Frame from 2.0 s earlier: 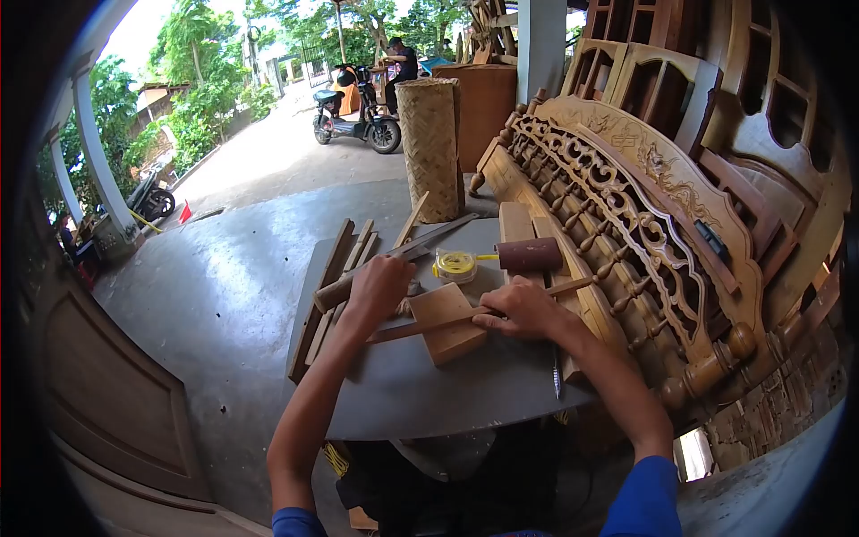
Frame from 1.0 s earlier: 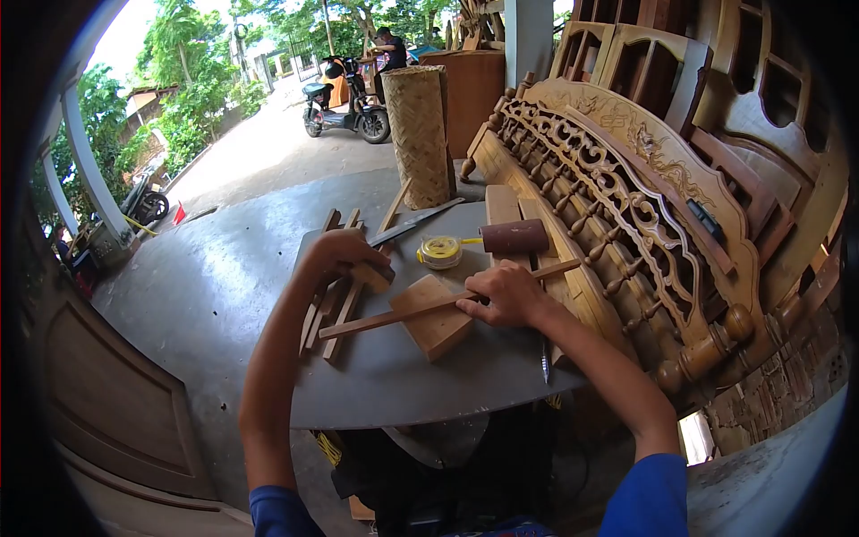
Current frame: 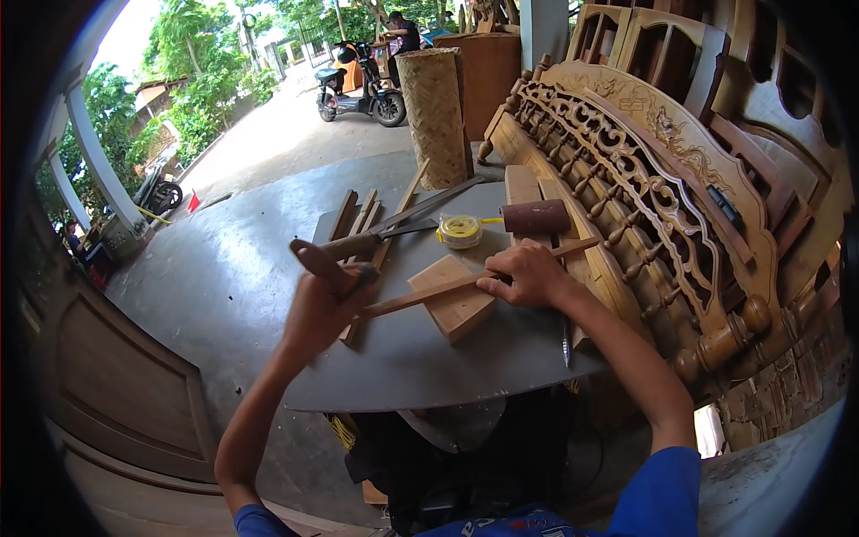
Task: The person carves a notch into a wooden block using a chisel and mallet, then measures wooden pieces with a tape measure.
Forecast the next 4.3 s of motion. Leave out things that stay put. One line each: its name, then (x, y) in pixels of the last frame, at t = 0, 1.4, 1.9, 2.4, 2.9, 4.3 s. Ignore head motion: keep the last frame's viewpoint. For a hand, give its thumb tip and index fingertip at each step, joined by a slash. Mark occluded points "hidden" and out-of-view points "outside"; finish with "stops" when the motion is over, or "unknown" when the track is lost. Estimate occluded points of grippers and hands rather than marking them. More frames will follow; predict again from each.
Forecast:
dark wooden strip: (463, 283) (476, 269) (497, 265) (477, 272) (563, 248) (473, 288)
paintbrush with wooden handle: (336, 273) (406, 234) (491, 225) (360, 271) (456, 211) (549, 252)
left hand: (369, 287)/(367, 279) (426, 263)/(407, 270) (478, 261)/(464, 260) (354, 297)/(345, 291) (444, 296)/(437, 257) (378, 329)/(381, 313)
right hand: (481, 286)/(499, 276) (484, 274)/(484, 261) (490, 273)/(489, 263) (496, 274)/(498, 265) (411, 239)/(407, 239) (530, 255)/(534, 247)

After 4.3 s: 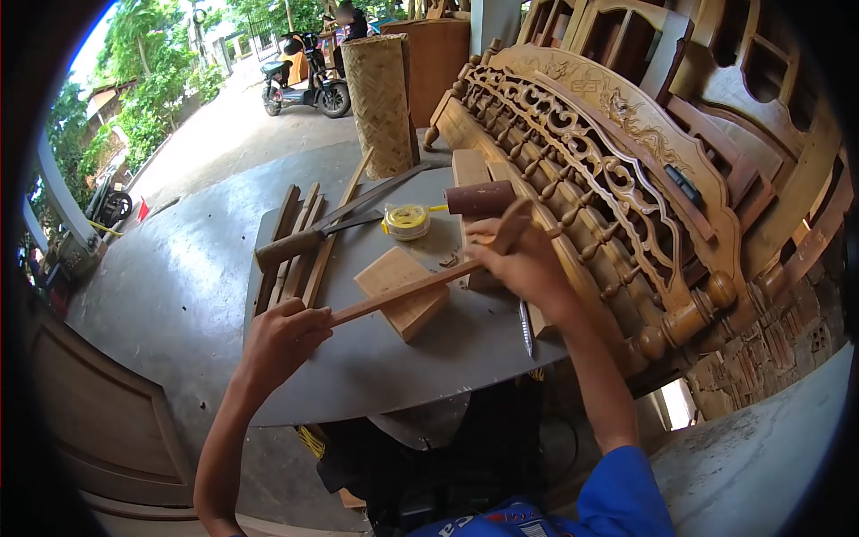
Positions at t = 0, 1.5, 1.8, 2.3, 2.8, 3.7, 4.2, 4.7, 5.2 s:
dark wooden strip: (423, 285) (258, 296) stops
light wooden strip: (302, 255) (302, 255) (302, 255) (302, 255) (302, 255) (302, 255) (302, 255) (292, 259) (239, 362)
short wooden stick: hidden (298, 271) (298, 271) (293, 272) (297, 284) (320, 235) (365, 252) stops
paintbrush with wooden handle: (503, 239) (469, 346) (471, 347) (464, 345) (472, 344) (465, 347) (465, 348) (472, 346) (464, 349)
left hand: (327, 334)/(328, 316) (241, 348)/(245, 336) (239, 334)/(242, 323) (287, 295)/(280, 290) (291, 309)/(285, 303) (304, 252)/(297, 251) (287, 330)/(277, 336) (286, 341)/(281, 336) (207, 427)/(198, 415)
right hand: (483, 243)/(487, 235) (434, 344)/(429, 326) stops

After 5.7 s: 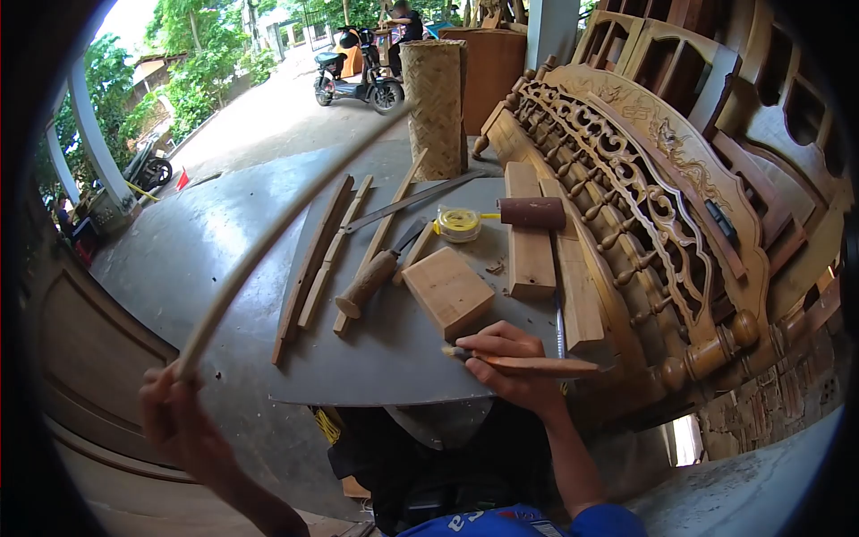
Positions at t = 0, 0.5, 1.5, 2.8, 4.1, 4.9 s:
light wooden strip: (275, 228) (532, 273) (495, 301) (521, 283) (491, 315) (503, 322)
paintbrush with wooden handle: (510, 362) (490, 379) (455, 250) (493, 251) stops
yellow tape measure: (459, 224) (459, 224) (459, 224) (473, 182) (640, 237) (639, 243)
short wooden block: (447, 290) (447, 290) (439, 331) (431, 305) stops
left hand: (179, 386)/(173, 375) (449, 301)/(441, 282) (491, 306)/(468, 297) (487, 215)/(466, 179) (404, 291)/(397, 294) (420, 301)/(414, 300)
right hand: (472, 364)/(464, 340) (467, 400)/(464, 377) (465, 248)/(467, 243) (598, 304)/(608, 254) (649, 284)/(656, 250) (634, 285)/(637, 251)

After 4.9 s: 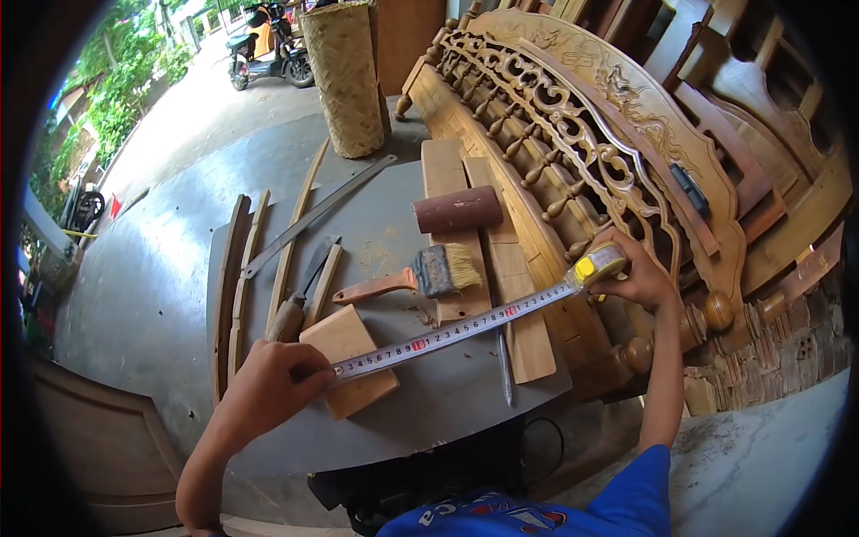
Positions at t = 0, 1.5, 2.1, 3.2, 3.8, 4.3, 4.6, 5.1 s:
yellow tape measure: (599, 264) (587, 265) (589, 267) (576, 272) (575, 273) (558, 276) (550, 275) (532, 268)
blue ballpoint pen: (506, 368) (506, 368) (506, 368) (506, 368) (505, 360) (506, 450) (598, 350) (469, 316)
left hand: (328, 379)/(323, 374) (316, 391)/(311, 371) (315, 394)/(311, 371) (315, 390)/(309, 373) (313, 389)/(311, 372) (313, 390)/(308, 372) (315, 392)/(310, 372) (311, 386)/(307, 378)
right hand: (590, 295)/(593, 251) (578, 296)/(578, 249) (581, 292)/(585, 247) (594, 289)/(590, 239) (505, 404)/(503, 390) (556, 473)/(542, 438) (562, 445)/(548, 408) (397, 344)/(406, 327)

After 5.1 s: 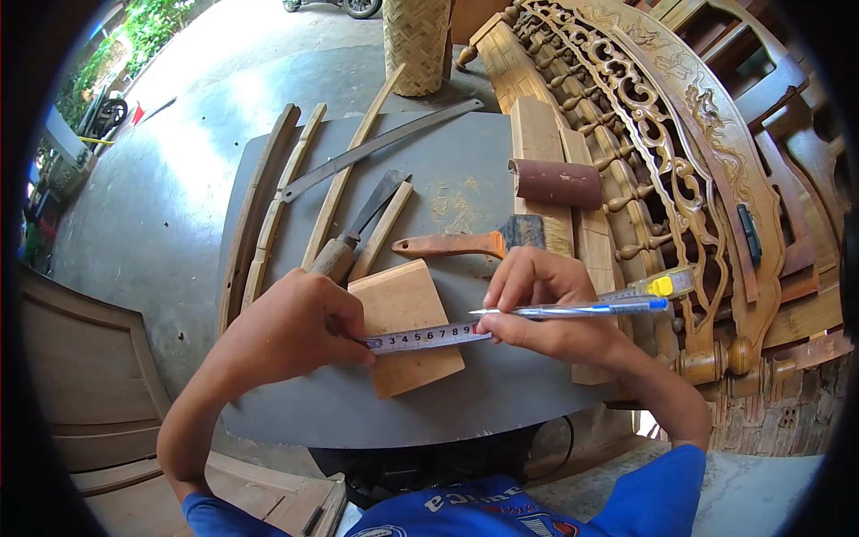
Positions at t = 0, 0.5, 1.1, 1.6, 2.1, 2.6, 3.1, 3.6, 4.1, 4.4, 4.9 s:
light wooden strip: (463, 342) (480, 334) (469, 339) (466, 340) (456, 342) (504, 333) (518, 327) (526, 335) (509, 338) stops
yellow tape measure: (670, 283) (631, 254) (630, 250) (623, 249) (651, 256) (655, 259) (656, 250) (690, 281) (689, 306) stops
blue ballpoint pen: (574, 310) (571, 295) (581, 317) (582, 322) (588, 324) (643, 338) (685, 263) (706, 323) (698, 353) stops
left hand: (361, 359)/(355, 346) (360, 343)/(357, 335) (364, 351)/(348, 341) (360, 341)/(354, 331) (375, 349)/(366, 338) (377, 345)/(367, 343) (370, 349)/(361, 346) (376, 353)/(372, 342) (372, 351)/(371, 340) (373, 351)/(375, 339) (365, 350)/(382, 333)
right hand: (491, 328)/(511, 311) (492, 303)/(506, 288) (492, 317)/(537, 319) (497, 320)/(533, 318) (493, 322)/(522, 322) (604, 246)/(574, 236) (656, 244)/(643, 237) (677, 298)/(687, 250) (674, 327)/(689, 277) stops

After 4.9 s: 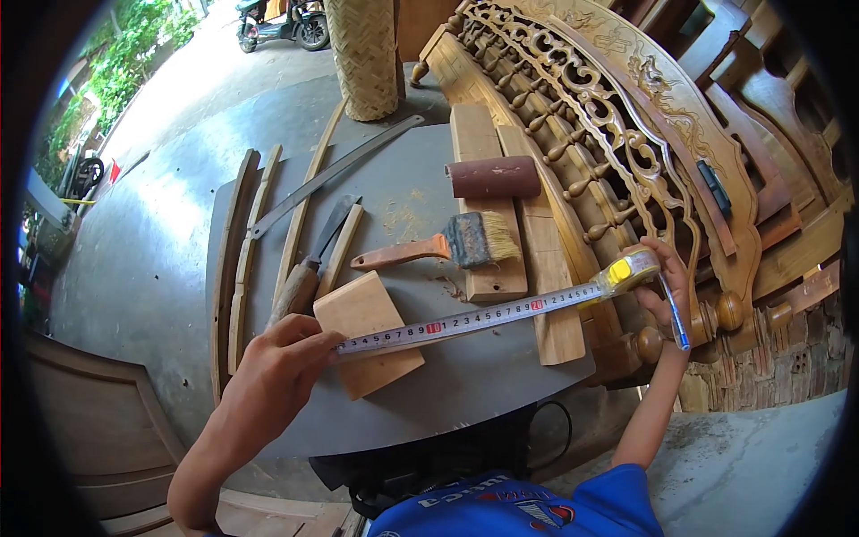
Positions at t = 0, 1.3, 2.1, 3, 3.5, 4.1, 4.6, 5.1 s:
light wooden strip: (463, 332) (463, 332) (229, 226) (250, 242) stops
paintbrush with wooden handle: (440, 246) (440, 246) (440, 246) (382, 251) (381, 198) stops
yellow tape measure: (632, 268) (584, 242) (651, 312) (617, 343) (615, 353) (624, 379) (631, 386) (660, 402)
blue ballpoint pen: (672, 311) (653, 306) (684, 366) (663, 369) (660, 381) (668, 408) (674, 418) (691, 439)
reddish-brown cylindrical mallet: (494, 179) (494, 179) (494, 179) (450, 164) (371, 156) stops
long thick wooden block: (486, 207) (486, 207) (486, 207) (486, 207) (484, 200) (471, 192) (466, 232) (520, 347)
left hand: (327, 354)/(340, 338) (308, 262)/(322, 199) (240, 241)/(231, 238) (461, 212)/(453, 149) (518, 209)/(466, 146) (493, 184)/(465, 166) (409, 203)/(477, 247) (493, 406)/(539, 351)
right hand: (635, 292)/(642, 239) (590, 281)/(608, 211) (671, 325)/(659, 290) (643, 342)/(624, 309) (639, 353)/(623, 317) (650, 383)/(638, 340) (656, 395)/(644, 346) (683, 410)/(675, 367)

